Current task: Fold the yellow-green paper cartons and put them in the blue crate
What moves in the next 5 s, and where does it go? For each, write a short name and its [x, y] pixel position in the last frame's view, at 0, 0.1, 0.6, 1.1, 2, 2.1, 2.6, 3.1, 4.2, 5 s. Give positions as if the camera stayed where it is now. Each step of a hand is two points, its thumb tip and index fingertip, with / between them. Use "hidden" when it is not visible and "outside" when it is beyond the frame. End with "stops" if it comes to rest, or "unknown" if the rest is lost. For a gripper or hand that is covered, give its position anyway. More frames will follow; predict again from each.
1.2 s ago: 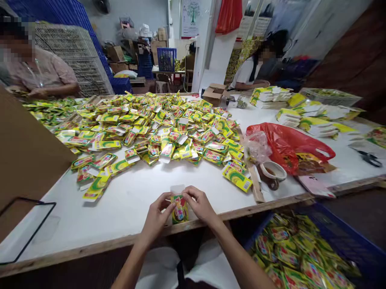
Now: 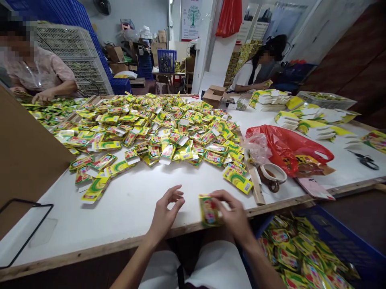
yellow-green paper carton: [210, 211] [250, 221] hidden hidden hidden hidden hidden hidden hidden hidden
yellow-green paper carton: [168, 153] [168, 153] [170, 154] [185, 203] [183, 212] [183, 211] [183, 211] hidden hidden hidden
yellow-green paper carton: hidden hidden hidden [165, 154] [165, 154] [165, 154] [165, 154] hidden [174, 196] [193, 204]
left hand: [181, 198]/[181, 187] [183, 187]/[181, 175] [184, 160]/[181, 160] [182, 199]/[174, 189] [180, 201]/[181, 199] stops
right hand: [216, 199]/[212, 198] [249, 207]/[245, 206] [222, 208]/[217, 209] [189, 198]/[193, 184] [185, 198]/[182, 197] [185, 195]/[182, 196] [183, 198]/[182, 198] [275, 232]/[273, 235] [192, 206]/[186, 204] [197, 200]/[198, 192]

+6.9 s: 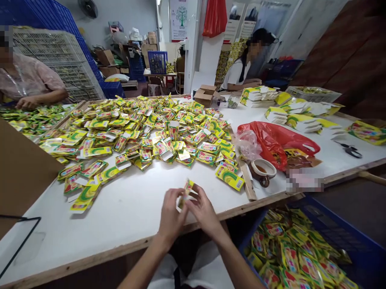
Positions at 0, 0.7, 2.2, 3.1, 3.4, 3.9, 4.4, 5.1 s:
yellow-green paper carton: [186, 195] [175, 210] [175, 212] [175, 213] [236, 211] hidden hidden hidden
yellow-green paper carton: [230, 177] [230, 177] [230, 177] [230, 177] [230, 177] [209, 185] [181, 208] [183, 212]
left hand: [182, 199]/[181, 188] [171, 206]/[170, 198] [171, 202]/[171, 199] [172, 200]/[173, 200] [175, 200]/[173, 194] [179, 201]/[176, 194] [180, 208]/[176, 194] [178, 198]/[180, 196]
right hand: [190, 199]/[191, 187] [181, 202]/[183, 192] [175, 197]/[174, 197] [174, 202]/[173, 201] [227, 195]/[224, 195] [208, 188]/[209, 177] [184, 198]/[183, 190] [182, 195]/[180, 196]

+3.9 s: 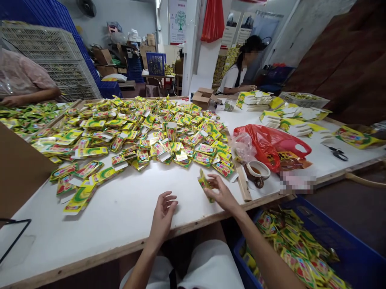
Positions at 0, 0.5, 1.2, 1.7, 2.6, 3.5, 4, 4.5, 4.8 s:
yellow-green paper carton: [206, 185] [178, 207] [180, 212] [181, 209] hidden hidden hidden hidden hidden
yellow-green paper carton: hidden hidden hidden hidden [179, 192] [178, 212] [178, 212] hidden hidden
yellow-green paper carton: [104, 174] [104, 174] [104, 174] [104, 174] [104, 174] [104, 174] [104, 174] [105, 174] [140, 186]
left hand: [176, 201]/[173, 194] [177, 208]/[174, 194] [176, 198]/[177, 196] [175, 197]/[177, 194] [178, 184]/[177, 172] [175, 201]/[176, 197] [175, 201]/[178, 200] [117, 175]/[107, 164] [143, 189]/[142, 180]
right hand: [205, 188]/[206, 177] [181, 198]/[181, 190] [179, 195]/[178, 196] [187, 196]/[186, 198] [179, 202]/[181, 187] [181, 199]/[178, 197] [178, 198]/[177, 199] [263, 205]/[263, 200] [208, 205]/[204, 201]

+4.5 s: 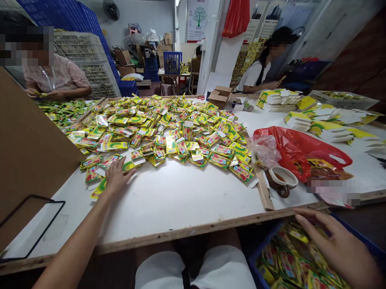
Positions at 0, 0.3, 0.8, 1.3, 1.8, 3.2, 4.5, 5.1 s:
yellow-green paper carton: [125, 168] [157, 182] [194, 204] [198, 211] [199, 212] hidden hidden hidden
yellow-green paper carton: [100, 191] [100, 191] [100, 191] [100, 191] [100, 191] [193, 210] [195, 212] hidden
left hand: [136, 169]/[127, 158] [160, 185]/[159, 176] [186, 200]/[179, 188] [190, 201]/[192, 197] [193, 198]/[193, 198] [184, 201]/[179, 191] [190, 203]/[192, 201] [149, 164]/[151, 164]
right hand: [291, 216]/[290, 212] [227, 209]/[223, 204] [194, 205]/[195, 195] [199, 196]/[197, 199] [198, 195]/[196, 197] [197, 205]/[198, 194] [195, 201]/[193, 200] [257, 210]/[252, 209]

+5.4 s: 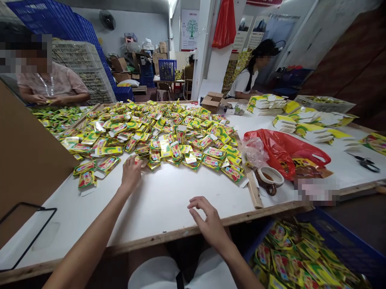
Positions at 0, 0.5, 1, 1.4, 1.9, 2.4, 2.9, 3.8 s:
yellow-green paper carton: [137, 163] [181, 191] [189, 205] [186, 209] [185, 208] [209, 208] hidden hidden
yellow-green paper carton: hidden hidden [153, 161] [153, 161] [153, 161] [153, 161] [154, 160] [183, 209]
left hand: [141, 169]/[146, 165] [183, 191]/[185, 192] [184, 204]/[182, 194] [181, 205]/[181, 197] [183, 198]/[183, 198] [173, 190]/[174, 186] [161, 164]/[153, 159] [181, 207]/[178, 196]
right hand: [194, 209]/[189, 210] [184, 207]/[187, 192] [193, 204]/[190, 195] [188, 196]/[184, 195] [186, 196]/[184, 197] [214, 200]/[211, 201] [232, 214]/[230, 207] [188, 201]/[185, 200]

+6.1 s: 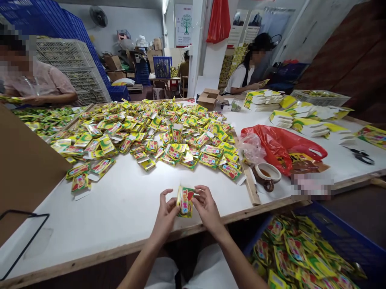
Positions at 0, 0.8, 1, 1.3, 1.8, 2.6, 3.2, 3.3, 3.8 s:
yellow-green paper carton: [185, 201] [190, 211] [190, 212] [190, 211] [270, 230] hidden hidden hidden hidden
yellow-green paper carton: [173, 153] [173, 153] [173, 153] [173, 153] [173, 153] [181, 210] stops
left hand: [179, 202]/[172, 191] [186, 201]/[188, 195] [186, 200]/[189, 198] [186, 198]/[188, 198] [180, 169]/[176, 159] [179, 202]/[176, 193] [176, 204]/[176, 199] [178, 205]/[179, 203] [177, 198]/[179, 199]
right hand: [194, 199]/[196, 191] [192, 198]/[190, 194] [191, 197]/[189, 199] [191, 195]/[189, 197] [262, 212]/[261, 210] [188, 206]/[189, 198] [183, 200]/[180, 198] [183, 202]/[180, 204] [181, 195]/[179, 198]

